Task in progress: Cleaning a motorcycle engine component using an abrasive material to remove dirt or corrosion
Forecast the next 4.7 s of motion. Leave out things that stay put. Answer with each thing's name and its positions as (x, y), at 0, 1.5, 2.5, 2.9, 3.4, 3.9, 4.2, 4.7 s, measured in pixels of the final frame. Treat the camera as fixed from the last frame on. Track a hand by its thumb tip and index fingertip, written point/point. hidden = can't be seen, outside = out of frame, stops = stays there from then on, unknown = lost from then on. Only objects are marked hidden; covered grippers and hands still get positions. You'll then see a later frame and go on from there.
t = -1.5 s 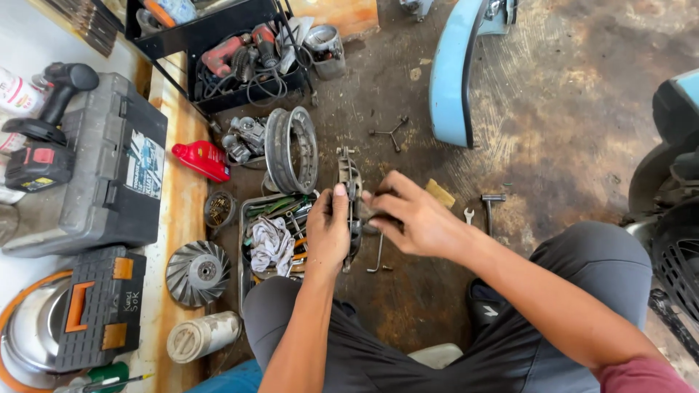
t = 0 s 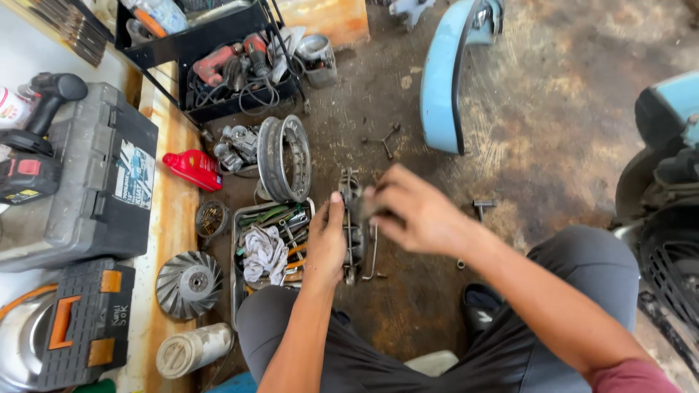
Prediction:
round ribbed metal brake plate: (352, 226) (357, 219) (363, 202) (360, 196) (357, 204) stops
wooden wire brush: (377, 210) (412, 177) (407, 167) (404, 169) (399, 168) (386, 184) (387, 181) (386, 197)
left hand: (336, 193)/(331, 202) (372, 232)/(360, 223) (372, 223)/(357, 223) (367, 215)/(354, 220) (353, 217)/(351, 219) stops
right hand: (372, 219)/(376, 206) (384, 204)/(359, 196) (412, 172)/(391, 150) (400, 183)/(384, 151) (392, 177)/(387, 154) (381, 195)/(380, 167) (384, 193)/(382, 164) (376, 212)/(384, 192)

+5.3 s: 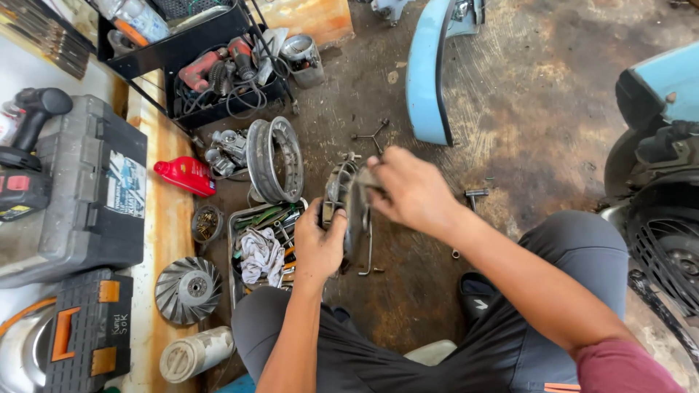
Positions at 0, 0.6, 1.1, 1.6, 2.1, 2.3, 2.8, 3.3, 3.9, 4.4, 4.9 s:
round ribbed metal brake plate: (344, 210) (348, 201) (347, 203) (346, 201) (348, 206) (348, 203) (344, 208) (347, 215) (361, 223) (352, 232) (363, 232)
wooden wire brush: (371, 183) (385, 173) (376, 189) (374, 200) (380, 171) (397, 175) (372, 200) (370, 202) (400, 167) (367, 198) (396, 161)
left hand: (341, 215)/(342, 217) (344, 218)/(344, 214) (344, 221)/(344, 220) (344, 222)/(341, 231) (342, 221)/(343, 224) (343, 224)/(342, 222) (340, 226)/(339, 226) (340, 226)/(341, 229) (336, 227)/(340, 222) (335, 226)/(345, 224) (337, 232)/(345, 219)
right hand: (373, 188)/(376, 170) (380, 182)/(380, 159) (368, 197)/(367, 177) (366, 216)/(366, 194) (378, 175)/(381, 159) (383, 183)/(388, 159) (362, 213)/(365, 187) (362, 213)/(367, 192) (385, 176)/(388, 145) (357, 208)/(357, 187) (383, 172)/(386, 141)

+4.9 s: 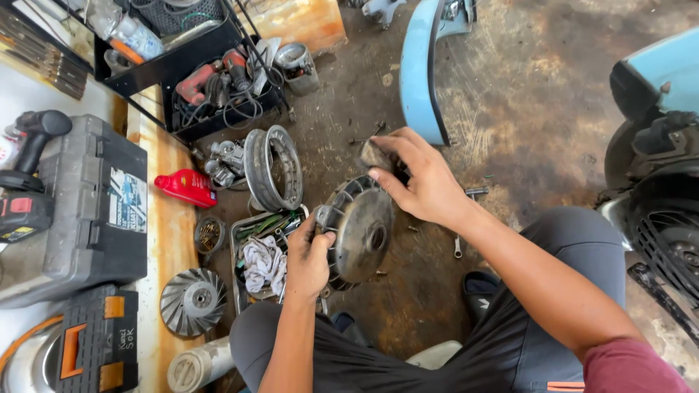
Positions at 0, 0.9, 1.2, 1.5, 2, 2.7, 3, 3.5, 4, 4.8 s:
round ribbed metal brake plate: (357, 233) (338, 221) (337, 232) (341, 233) (346, 230) (350, 238) (352, 234) (349, 235) (346, 229) (348, 225)
wooden wire brush: (386, 160) (352, 181) (326, 179) (330, 181) (334, 163) (337, 186) (353, 179) (338, 182) (364, 166) (380, 169)
left hand: (331, 233)/(339, 220) (314, 224)/(317, 210) (332, 228)/(336, 220) (326, 228)/(332, 216) (334, 234)/(341, 220) (331, 230)/(336, 222) (331, 229)/(337, 219) (327, 231)/(332, 218) (322, 232)/(327, 215) (315, 235)/(317, 215)
right hand: (373, 172)/(374, 141) (370, 201)/(351, 165) (344, 200)/(333, 185) (351, 205)/(338, 187) (351, 187)/(337, 164) (355, 209)/(342, 192) (374, 211)/(360, 190) (360, 206)/(349, 191) (376, 186)/(367, 168) (373, 178)/(379, 156)

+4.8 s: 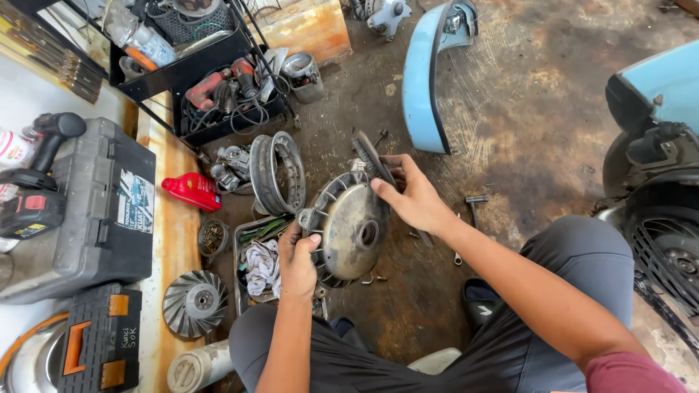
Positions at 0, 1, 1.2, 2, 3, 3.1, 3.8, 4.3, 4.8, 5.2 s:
round ribbed metal brake plate: (349, 229) (354, 226) (356, 226) (337, 217) (325, 208) (325, 208) (329, 207) (336, 211) (334, 213) (324, 220)
wooden wire brush: (382, 175) (387, 166) (387, 164) (373, 187) (362, 209) (360, 207) (389, 170) (352, 194) (351, 199) (352, 203)
left hand: (318, 239)/(320, 219) (319, 236)/(322, 210) (316, 228)/(326, 229) (323, 218)/(327, 215) (323, 224)/(324, 226) (324, 224)/(324, 226) (326, 226)/(325, 226) (342, 228)/(335, 233) (343, 226)/(336, 231) (323, 219)/(322, 222)
right hand: (375, 184)/(381, 163) (371, 195)/(388, 153) (371, 197)/(387, 149) (384, 202)/(373, 176) (366, 228)/(358, 206) (369, 223)/(359, 208) (384, 186)/(381, 154) (357, 213)/(353, 181) (355, 216)/(349, 188) (359, 221)/(349, 185)

